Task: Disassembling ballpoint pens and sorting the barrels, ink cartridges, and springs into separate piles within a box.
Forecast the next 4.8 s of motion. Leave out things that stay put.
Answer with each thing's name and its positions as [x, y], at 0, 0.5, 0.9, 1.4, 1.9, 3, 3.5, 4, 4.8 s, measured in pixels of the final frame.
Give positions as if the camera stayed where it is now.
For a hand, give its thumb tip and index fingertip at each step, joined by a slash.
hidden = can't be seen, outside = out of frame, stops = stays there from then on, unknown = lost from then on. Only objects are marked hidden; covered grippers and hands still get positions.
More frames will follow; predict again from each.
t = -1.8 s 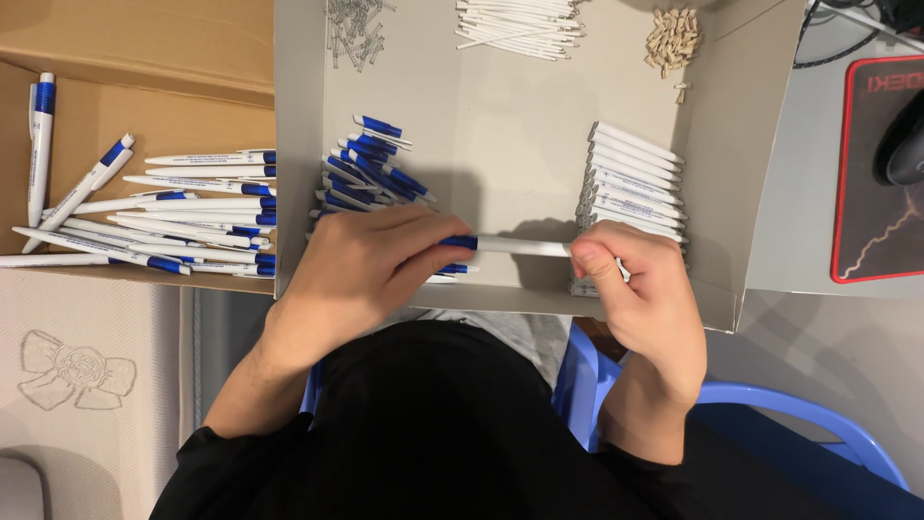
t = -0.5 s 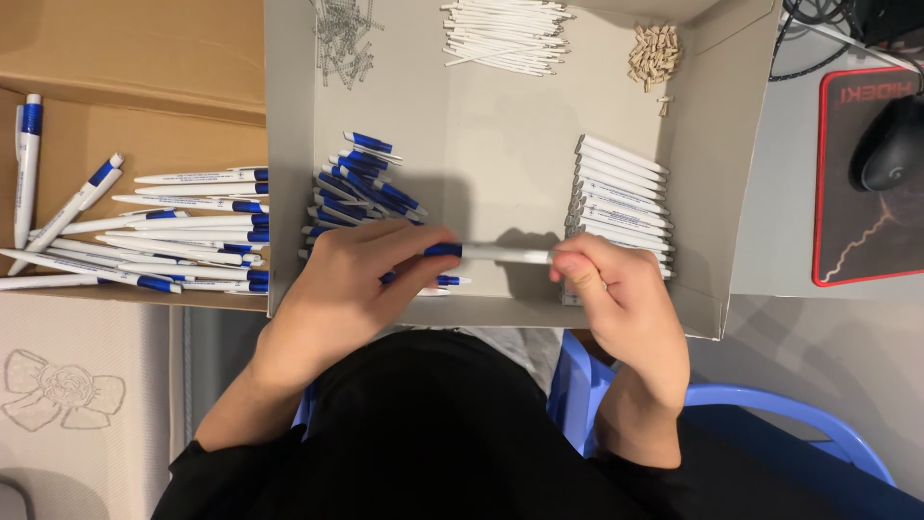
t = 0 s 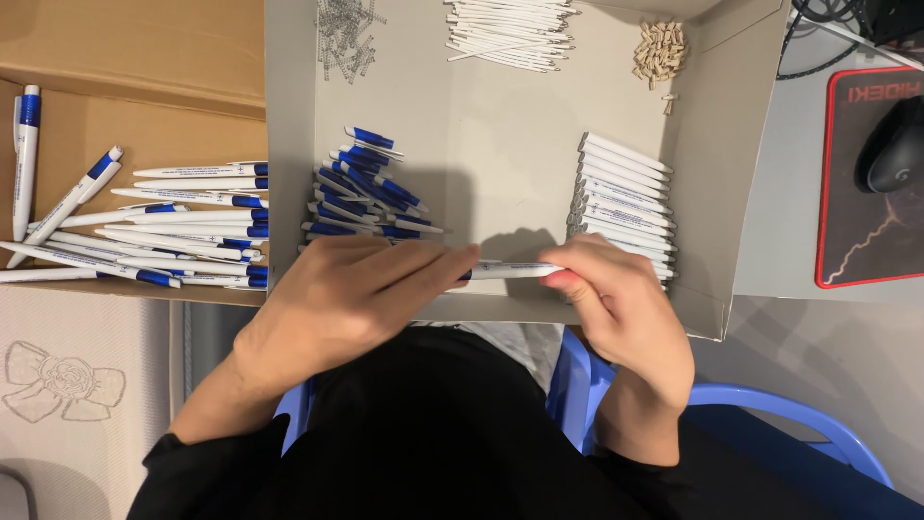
white pen barrel: [520, 270] [512, 274] [507, 288] [525, 287] [527, 259] [509, 209] [509, 198] [485, 238] [530, 242]
blue pen cap with white clip: [465, 273] [441, 271] [436, 283] [471, 276] [471, 254] hidden hidden hidden [464, 237]
left hand: [435, 258]/[466, 252] [455, 279]/[420, 319] [450, 299]/[404, 337] [440, 252]/[463, 257] [479, 270]/[443, 276] [439, 214]/[457, 230] [421, 199]/[440, 208] [429, 272]/[418, 264] [460, 243]/[458, 229]
right hand: [553, 272]/[538, 270] [565, 268]/[548, 277] [567, 285]/[548, 293] [553, 302]/[535, 284] [613, 265]/[568, 269] [559, 213]/[555, 235] [550, 218]/[543, 214] [549, 206]/[533, 223] [572, 239]/[562, 242]

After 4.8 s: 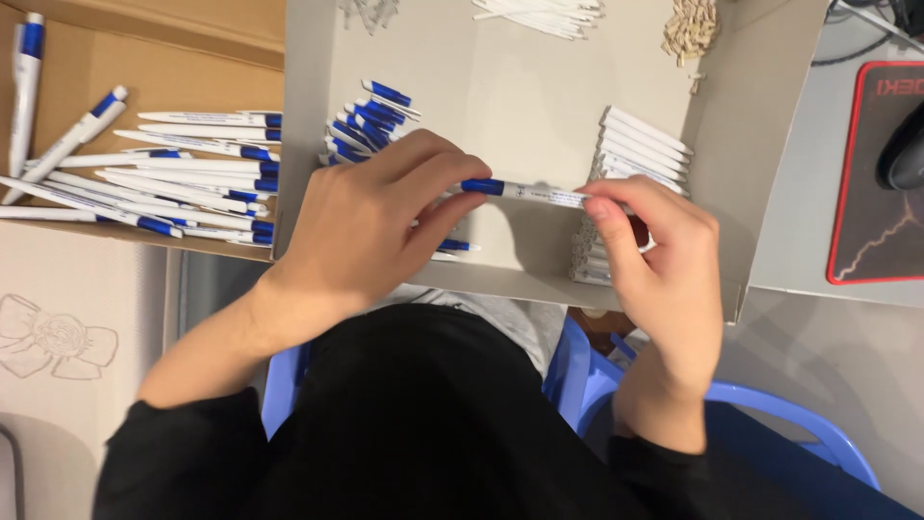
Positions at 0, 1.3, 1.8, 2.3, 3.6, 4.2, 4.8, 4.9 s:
left hand: [481, 188]/[480, 174] [467, 187]/[479, 159] [462, 184]/[481, 169] [463, 189]/[480, 170] stops
right hand: [596, 196]/[584, 201] [579, 189]/[567, 181] [578, 191]/[567, 187] [573, 189]/[568, 193] [559, 197]/[568, 187] [559, 199]/[554, 177] [563, 193]/[550, 188] [564, 192]/[554, 190]

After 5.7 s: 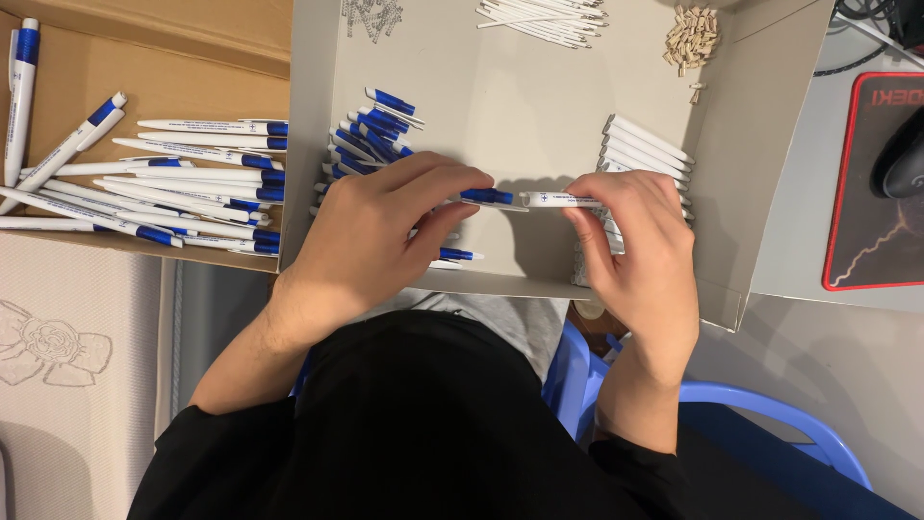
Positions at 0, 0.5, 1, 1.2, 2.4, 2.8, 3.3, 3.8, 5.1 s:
white pen barrel: [563, 199] [568, 197] [548, 215] [542, 218] [635, 210] [661, 205] [648, 216] [640, 230] hidden
blue pen cap with white clip: [488, 196] [471, 207] [470, 216] [477, 234] [457, 220] [452, 216] [417, 214] [390, 211] [397, 245]
thin white ink cartridge: hidden hidden hidden hidden [537, 210] [545, 203] [514, 187] [481, 187] [490, 216]
small metal spring: hidden hidden hidden hidden hidden [601, 203] [572, 179] [537, 180] [627, 113]
left hand: [467, 205]/[485, 183] [453, 207]/[479, 178] [470, 215]/[491, 204] [465, 224]/[496, 213] [436, 201]/[478, 201] [428, 196]/[472, 197] [393, 191]/[438, 187] [367, 190]/[413, 187] [364, 219]/[413, 216]
right hand: [577, 199]/[574, 200] [578, 200]/[578, 196] [565, 212]/[557, 202] [557, 213]/[550, 206] [641, 209]/[642, 203] [667, 203]/[672, 206] [662, 223]/[662, 206] [646, 238]/[653, 222] [638, 114]/[632, 116]

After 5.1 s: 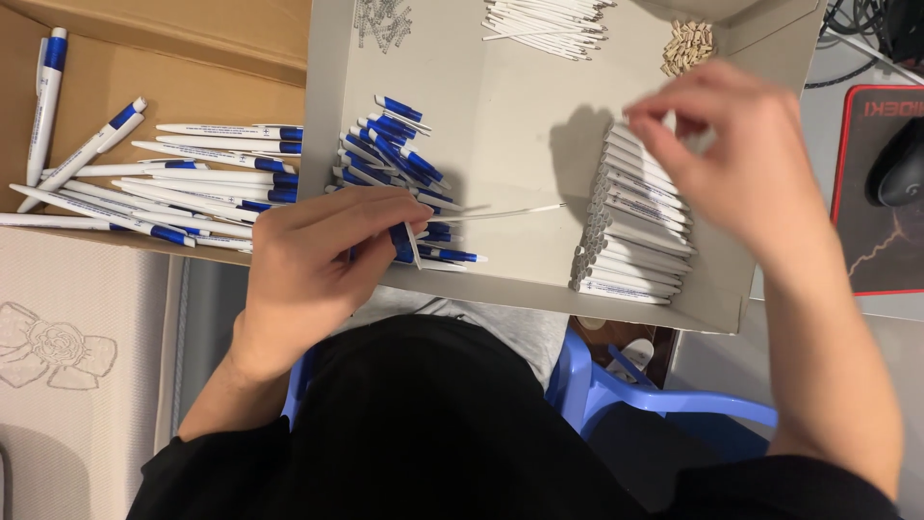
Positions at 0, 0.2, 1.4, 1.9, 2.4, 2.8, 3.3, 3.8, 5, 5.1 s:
blue pen cap with white clip: [404, 241] [402, 241] [397, 219] [408, 206] [409, 203] [461, 227] [496, 230] [486, 238] [376, 219] [381, 220]
thin white ink cartridge: [494, 214] [493, 213] [473, 191] [568, 15] hidden hidden hidden hidden hidden hidden
small metal spring: [624, 118] [595, 56] hidden hidden hidden hidden hidden hidden hidden hidden
small beige pen plunger: hidden hidden hidden hidden hidden hidden hidden hidden [613, 125] [656, 96]
left hand: [373, 217]/[420, 213] [372, 218]/[418, 212] [370, 207]/[413, 201] [411, 210]/[417, 180] [417, 213]/[389, 186] [444, 235]/[457, 211] [496, 238]/[499, 204] [482, 220]/[492, 192] [365, 221]/[387, 208] [362, 225]/[371, 227]
right hand: [634, 119]/[629, 121] [609, 66]/[609, 68] [471, 210]/[460, 209] [573, 17]/[583, 13] unknown

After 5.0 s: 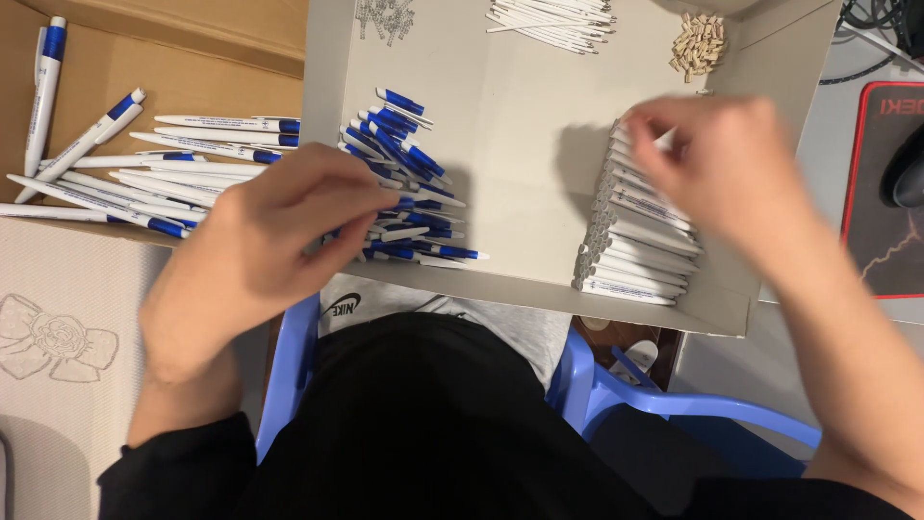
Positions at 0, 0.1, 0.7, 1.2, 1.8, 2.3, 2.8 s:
small beige pen plunger: [624, 118] [668, 90] hidden hidden hidden hidden hidden
white and blue ballpoint pen: [227, 136] [227, 136] [227, 136] [227, 136] [227, 136] [249, 134] [78, 27]
left hand: [367, 212]/[389, 198] [364, 216]/[372, 218] [343, 222]/[329, 243] [160, 109]/[158, 101] [223, 135]/[233, 117] [241, 145]/[231, 122] [136, 54]/[139, 51]
right hand: [645, 129]/[637, 139] [683, 98]/[677, 97] [767, 78]/[745, 76] [650, 216]/[658, 196] [611, 265]/[606, 249] [607, 272]/[601, 250] [627, 263]/[620, 242]

